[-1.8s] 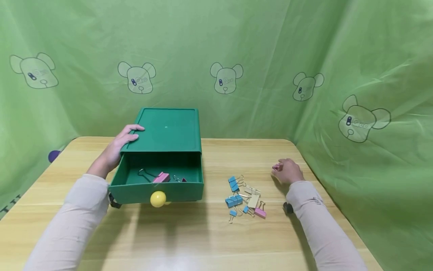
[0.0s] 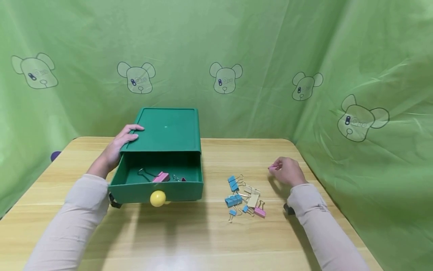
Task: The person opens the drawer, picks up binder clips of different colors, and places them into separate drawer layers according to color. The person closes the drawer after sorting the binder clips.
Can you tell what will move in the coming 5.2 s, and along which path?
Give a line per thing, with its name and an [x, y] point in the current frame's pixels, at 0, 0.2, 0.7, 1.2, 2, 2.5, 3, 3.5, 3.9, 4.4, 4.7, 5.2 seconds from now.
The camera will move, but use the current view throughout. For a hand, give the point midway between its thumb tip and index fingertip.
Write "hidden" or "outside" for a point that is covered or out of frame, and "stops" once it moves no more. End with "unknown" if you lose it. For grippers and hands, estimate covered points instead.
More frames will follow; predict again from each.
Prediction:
large pink binder clip: [273, 167] [270, 166] [265, 162] [261, 159] [252, 153] [248, 151] [243, 149] [239, 149] [234, 148] [228, 149] [223, 148] [216, 149]
right hand: [281, 169] [279, 166] [273, 162] [269, 159] [261, 154] [257, 152] [252, 150] [247, 150] [244, 150] [237, 151] [232, 151] [226, 152]

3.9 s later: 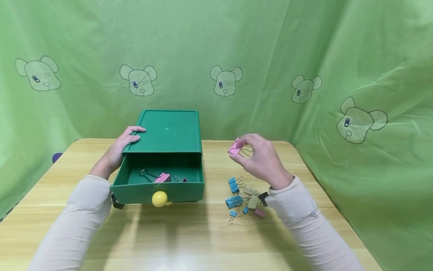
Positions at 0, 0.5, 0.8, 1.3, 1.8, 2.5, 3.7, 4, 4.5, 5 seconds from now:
large pink binder clip: [235, 149] [228, 150] [223, 149] [217, 151] [209, 152] [195, 156] [179, 162] [180, 174] stops
right hand: [244, 152] [237, 152] [233, 153] [226, 153] [219, 156] [205, 160] [190, 166] [192, 164] [202, 160] [216, 158]

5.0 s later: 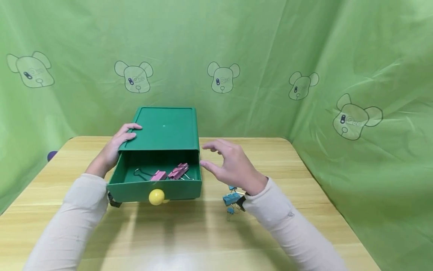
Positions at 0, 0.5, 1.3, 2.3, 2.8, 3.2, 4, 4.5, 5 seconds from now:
medium pink binder clip: [256, 211] [256, 211] [256, 211] [257, 210] [256, 208] [256, 206] [257, 197] [254, 192] [251, 188]
right hand: [213, 156] [232, 158] [251, 175] [264, 205] [265, 208] [265, 206] [264, 198] [261, 194] [259, 191]

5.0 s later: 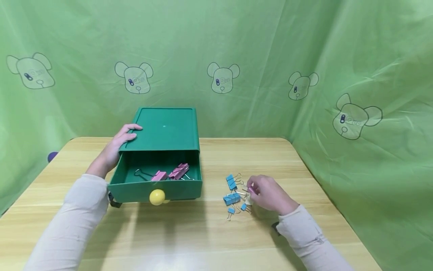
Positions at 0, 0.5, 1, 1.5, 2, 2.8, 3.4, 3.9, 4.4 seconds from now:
medium pink binder clip: [252, 188] [250, 186] [248, 182] [245, 175] [239, 168] [230, 162] [225, 160] [219, 157] [214, 156]
right hand: [259, 191] [258, 187] [257, 183] [254, 177] [248, 168] [239, 162] [234, 159] [228, 157] [223, 156]

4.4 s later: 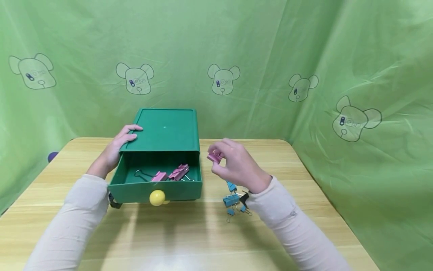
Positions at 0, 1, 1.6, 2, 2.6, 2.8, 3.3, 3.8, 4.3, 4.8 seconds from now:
medium pink binder clip: [214, 157] [202, 158] [196, 159] [193, 163] [195, 173] stops
green top drawer with yellow knob: [158, 184] [158, 184] [158, 184] [158, 184] [158, 184] [158, 184] [158, 184] [158, 184] [158, 182] [159, 173]
right hand: [223, 157] [212, 157] [206, 160] [204, 164] [205, 167] [206, 166] [211, 159] [213, 158] [204, 161] [200, 160]

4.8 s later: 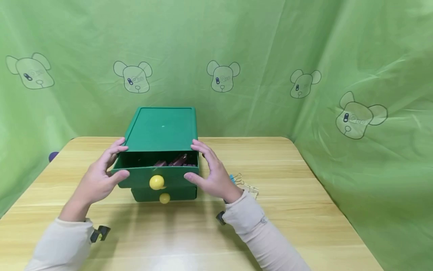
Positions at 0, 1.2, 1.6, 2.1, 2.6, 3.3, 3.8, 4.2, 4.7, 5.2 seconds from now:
green top drawer with yellow knob: [157, 172] [159, 160] stops
green middle drawer with yellow knob: hidden [162, 179] [162, 179] [162, 179] [162, 179] [160, 185] [158, 198] [156, 205] stops
right hand: [199, 159] [201, 154] [201, 153] [194, 171] [174, 188] [171, 197] [169, 220] [168, 232] [174, 230] [206, 200]

